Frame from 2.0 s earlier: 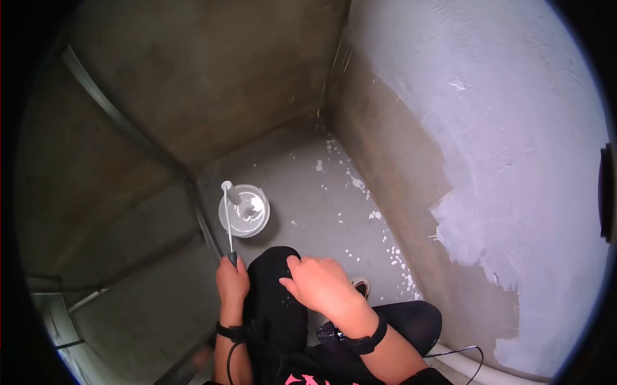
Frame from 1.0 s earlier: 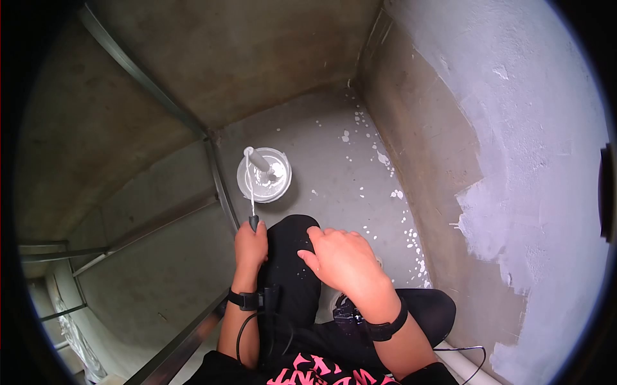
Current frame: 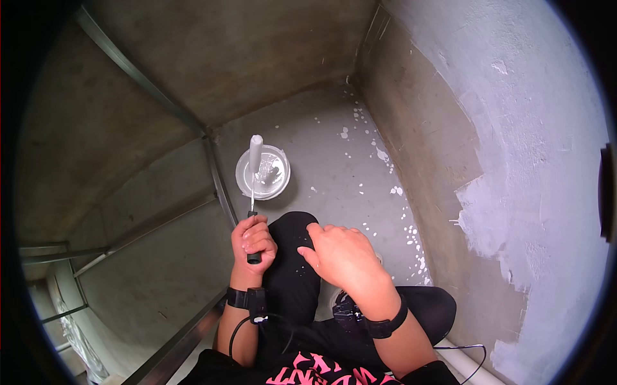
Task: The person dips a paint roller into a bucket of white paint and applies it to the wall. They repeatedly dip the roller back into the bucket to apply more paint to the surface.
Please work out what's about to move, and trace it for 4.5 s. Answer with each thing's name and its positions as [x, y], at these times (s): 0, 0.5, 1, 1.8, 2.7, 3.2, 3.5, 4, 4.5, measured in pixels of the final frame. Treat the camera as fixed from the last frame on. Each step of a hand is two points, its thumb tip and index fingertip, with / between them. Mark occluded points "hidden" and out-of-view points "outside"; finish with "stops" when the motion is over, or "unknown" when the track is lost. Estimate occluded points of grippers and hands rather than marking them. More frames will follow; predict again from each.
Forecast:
small paint roller with black handle: [253, 195] [256, 196] [262, 194] [263, 198] [254, 173] [279, 181] [284, 170] stops
left hand: [250, 215]/[250, 224] [259, 217]/[257, 230] [274, 224]/[270, 234] [294, 242]/[291, 242] [361, 228]/[336, 196] [435, 217]/[427, 199] [401, 162]/[392, 149] [366, 157]/[359, 144] [353, 170]/[350, 154]
right hand: [305, 249]/[321, 238] [294, 246]/[314, 239] [273, 261]/[291, 259] [292, 273]/[302, 269] [298, 220]/[302, 215] [301, 206]/[313, 216] [311, 195]/[326, 203] [306, 195]/[320, 208] [302, 199]/[313, 209]

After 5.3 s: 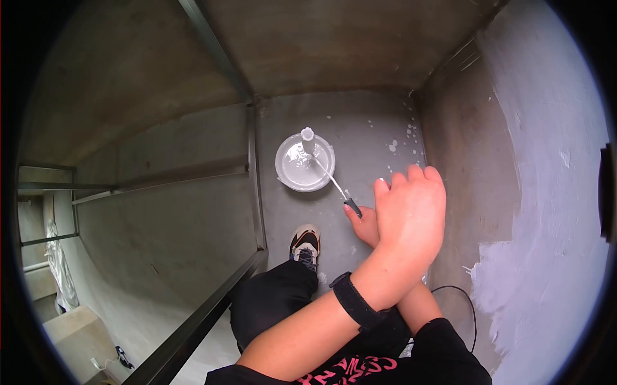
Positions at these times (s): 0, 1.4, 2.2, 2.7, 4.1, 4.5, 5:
left hand: [417, 208]/[419, 193] [426, 216]/[431, 199] [428, 217]/[427, 203] [430, 219]/[429, 205] [419, 214]/[423, 196] [420, 207]/[419, 198] [418, 215]/[420, 200]
right hand: [345, 202]/[353, 217] [346, 211]/[356, 223] [349, 210]/[357, 223] [350, 209]/[358, 221] [347, 207]/[355, 218] [355, 207]/[376, 201] [352, 211]/[350, 223]

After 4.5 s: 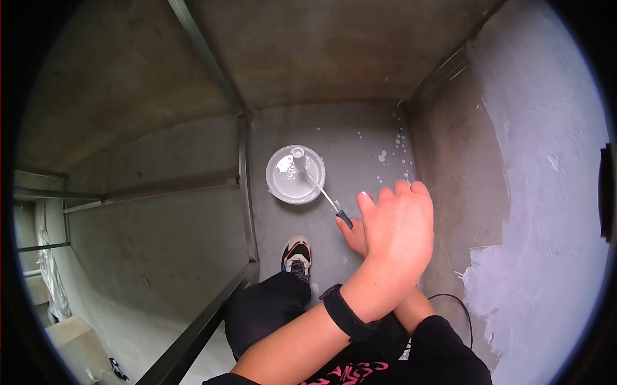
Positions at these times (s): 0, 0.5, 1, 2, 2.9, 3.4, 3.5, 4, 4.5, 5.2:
small paint roller with black handle: [321, 190] [321, 186] [327, 191] [426, 132] [481, 61] [484, 69] [484, 69] [487, 83] [493, 105] [518, 164]
left hand: [410, 217]/[409, 208] [408, 224]/[410, 210] [410, 225]/[412, 215] [441, 220]/[437, 212] [447, 220]/[445, 212] [458, 188]/[452, 181] [457, 180]/[451, 173] [448, 128]/[442, 121] [434, 101]/[430, 98] [436, 106]/[431, 103]
right hand: [346, 218]/[366, 212] [343, 222]/[341, 234] [344, 232]/[342, 236] [429, 191]/[433, 193] [490, 96]/[496, 110] [494, 106]/[501, 122] [494, 106]/[501, 124] [498, 116]/[506, 133] [503, 135]/[511, 149] [524, 204]/[527, 215]

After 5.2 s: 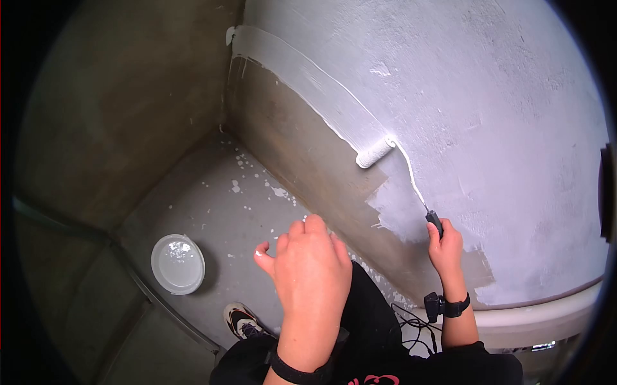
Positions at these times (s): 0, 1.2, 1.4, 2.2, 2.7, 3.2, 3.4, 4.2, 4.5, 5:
small paint roller with black handle: [410, 173] [388, 172] [367, 157] [275, 86] [251, 65] [306, 105] [330, 124] [407, 214] [427, 243] [455, 280]
left hand: [328, 239]/[319, 235] [341, 246]/[333, 242] [343, 246]/[336, 242] [331, 240]/[323, 237] [318, 232]/[312, 230] [331, 234]/[322, 231] [331, 235]/[322, 233] [306, 212]/[299, 212] [337, 210]/[329, 210] [352, 207]/[345, 206]
right hand: [431, 225]/[436, 226] [407, 221]/[413, 219] [389, 205]/[397, 205] [296, 117]/[308, 124] [270, 93]/[279, 97] [329, 143]/[341, 151] [353, 166]/[365, 173] [426, 258]/[433, 256] [444, 279]/[450, 276] [464, 308]/[467, 308]

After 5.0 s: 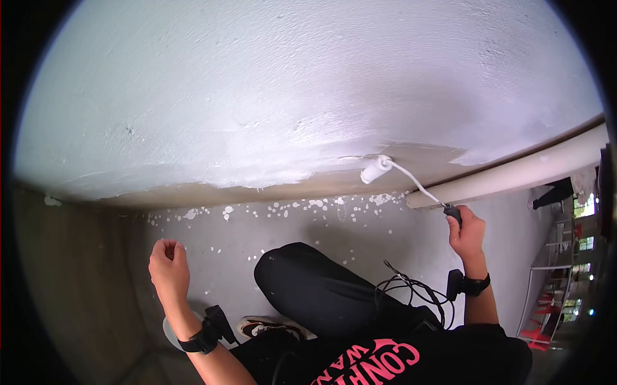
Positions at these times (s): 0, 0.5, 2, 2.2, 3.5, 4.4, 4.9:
small paint roller with black handle: [415, 180] [342, 182] [423, 193] [430, 185] [427, 171] [383, 199] [407, 168]
left hand: [176, 245]/[175, 246] [170, 247]/[168, 248] [272, 240]/[255, 252] [279, 249]/[260, 259] [265, 256]/[244, 269] [238, 258]/[216, 271] [244, 259]/[222, 272]
right hand: [450, 216]/[456, 211] [395, 213]/[404, 204] [415, 244]/[407, 254] [420, 242]/[410, 252] [410, 238]/[396, 248] [377, 247]/[369, 258] [388, 235]/[376, 242]

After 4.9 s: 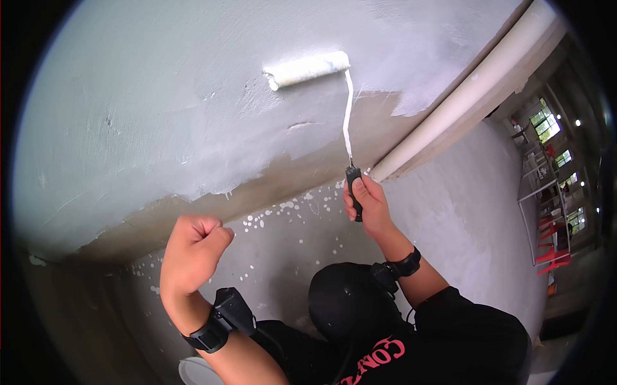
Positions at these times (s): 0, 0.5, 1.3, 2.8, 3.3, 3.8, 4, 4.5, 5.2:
small paint roller with black handle: [347, 114] [374, 160] [372, 154] [391, 111] [366, 163] [374, 170] [384, 154] [403, 128] [415, 112]
left hand: [225, 233]/[206, 251] [217, 229]/[201, 248] [239, 225]/[221, 242] [247, 226]/[233, 243] [243, 226]/[229, 242] [244, 226]/[231, 242] [246, 227]/[231, 242] [247, 225]/[232, 242] [251, 227]/[235, 241]
right hand: [356, 178]/[348, 192] [381, 202]/[379, 212] [369, 192]/[375, 205] [372, 157]/[374, 171] [360, 200]/[366, 211] [370, 203]/[374, 210] [373, 185]/[376, 192] [383, 166]/[383, 172] [393, 147]/[393, 156]

